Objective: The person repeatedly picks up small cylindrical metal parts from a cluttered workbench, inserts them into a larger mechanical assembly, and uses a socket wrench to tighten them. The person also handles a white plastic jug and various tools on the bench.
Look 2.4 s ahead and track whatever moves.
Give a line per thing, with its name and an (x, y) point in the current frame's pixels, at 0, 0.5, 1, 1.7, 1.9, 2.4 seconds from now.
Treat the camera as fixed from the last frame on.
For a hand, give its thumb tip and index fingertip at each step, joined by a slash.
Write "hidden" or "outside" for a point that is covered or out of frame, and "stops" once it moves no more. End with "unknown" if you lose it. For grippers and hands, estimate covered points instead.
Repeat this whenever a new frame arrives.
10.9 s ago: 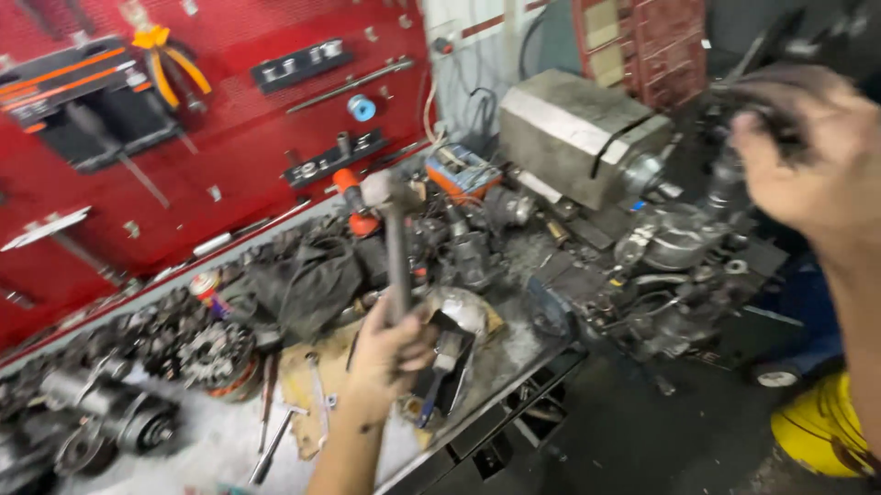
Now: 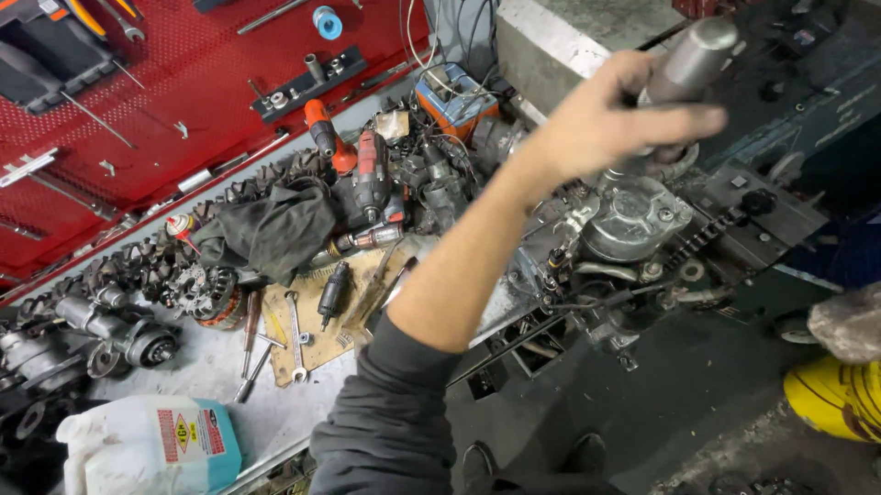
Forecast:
metal hammer: hidden hidden (701, 398) (494, 270) (498, 267) (503, 275)
cylindrical steel punch: (686, 76) (557, 75) (452, 133) (250, 403) (257, 396) (253, 370)
left hand: (711, 124)/(710, 86) (602, 135)/(558, 72) (508, 171)/(469, 109) (274, 410)/(251, 403) (276, 408)/(257, 409) (253, 371)/(242, 382)

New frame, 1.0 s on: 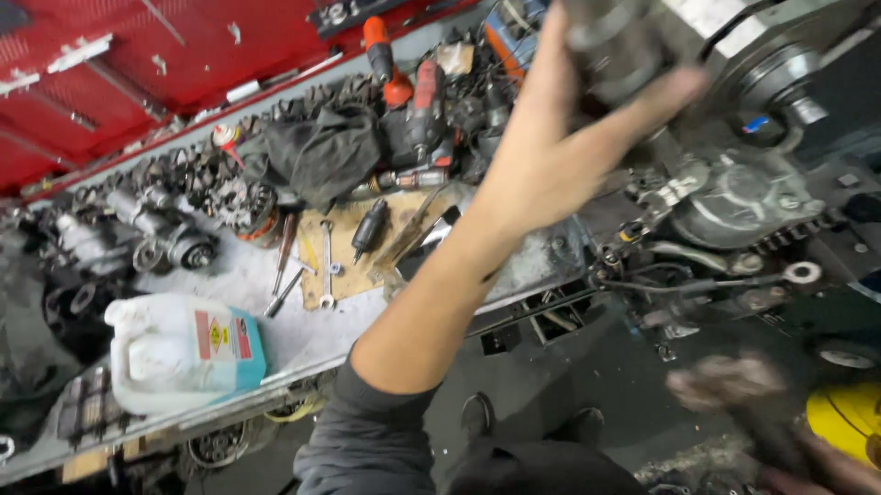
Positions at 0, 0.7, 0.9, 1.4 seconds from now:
metal hammer: (746, 408) (551, 235) (556, 232) (558, 241)
cylindrical steel punch: (610, 48) (291, 315) (298, 311) (297, 286)
left hand: (675, 105)/(639, 20) (313, 326)/(292, 316) (314, 325)/(296, 323) (297, 286)/(285, 295)
right hand: (758, 480)/(762, 428) (541, 272)/(558, 248) (542, 272)/(557, 251) (584, 327)/(602, 311)

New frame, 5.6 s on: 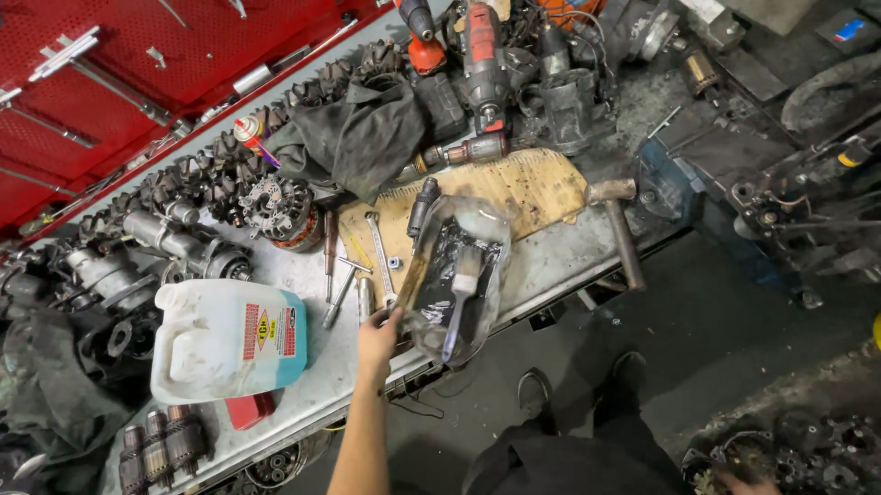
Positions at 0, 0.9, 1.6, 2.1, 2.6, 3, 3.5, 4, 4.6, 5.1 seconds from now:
cut plastic tray with brush: (456, 281) (455, 301) stops
T-handle socket wrench: (669, 129) (669, 129) (663, 149) (710, 107) outside hidden outside outside hidden hidden
short dark cylindrical socket: hidden (464, 303) (603, 347) (577, 386) (583, 329) (637, 315) (618, 255) (764, 164) outside outside
left hand: (399, 309)/(397, 312) (483, 291)/(473, 279) (621, 345)/(604, 335) (594, 386)/(583, 374) (608, 334)/(599, 321) (663, 323)/(659, 310) (657, 254)/(657, 242) unknown
right hand: (721, 465)/(717, 467) (765, 380)/(757, 378) (650, 175)/(652, 176) (681, 134)/(698, 132) outside outside outside outside outside outside

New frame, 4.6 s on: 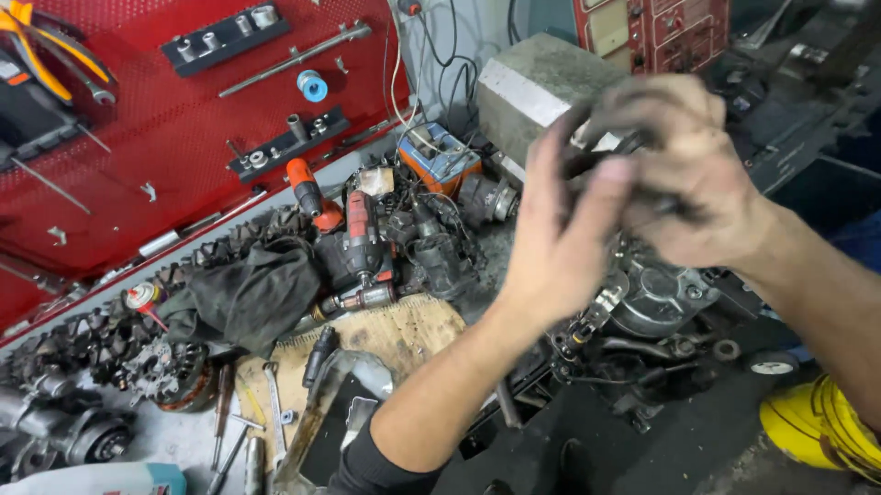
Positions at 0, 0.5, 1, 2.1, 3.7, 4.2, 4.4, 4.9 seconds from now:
T-handle socket wrench: (626, 148) (675, 183) (665, 174) (650, 205) hidden hidden hidden (800, 253)
short dark cylindrical socket: (581, 176) (600, 219) (614, 228) (599, 257) (436, 336) (432, 332) (407, 309) (494, 277)
left hand: (627, 182)/(602, 115) (630, 234)/(625, 206) (639, 230)/(629, 206) (627, 269)/(610, 253) (451, 343)/(440, 337) (441, 338)/(430, 328) (419, 300)/(415, 292) (532, 270)/(526, 256)
right hand: (638, 216)/(614, 189) (639, 214)/(612, 184) (630, 200)/(615, 162) (625, 187)/(627, 172) unknown

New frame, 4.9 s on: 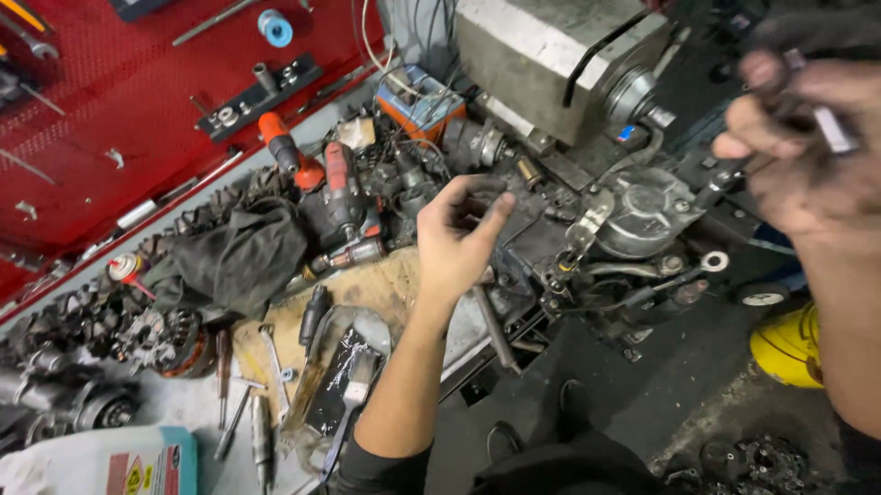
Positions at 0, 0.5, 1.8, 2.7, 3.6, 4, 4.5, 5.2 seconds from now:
T-handle socket wrench: (771, 144) (780, 112) (839, 94) (792, 77) (822, 89) (829, 93) (838, 83) (852, 64)
short dark cylindrical socket: (469, 214) (693, 0) hidden hidden hidden hidden hidden hidden
left hand: (508, 204)/(502, 190) (807, 11)/outside (799, 151)/(812, 124) (817, 129)/(755, 96) (831, 159)/(798, 124) (817, 148)/(803, 114) (858, 147)/(849, 110) (843, 114)/(827, 91)
right hand: (799, 202)/(816, 87) (812, 84)/(793, 70) outside outside (872, 77)/(842, 4) outside outside outside/(800, 12)

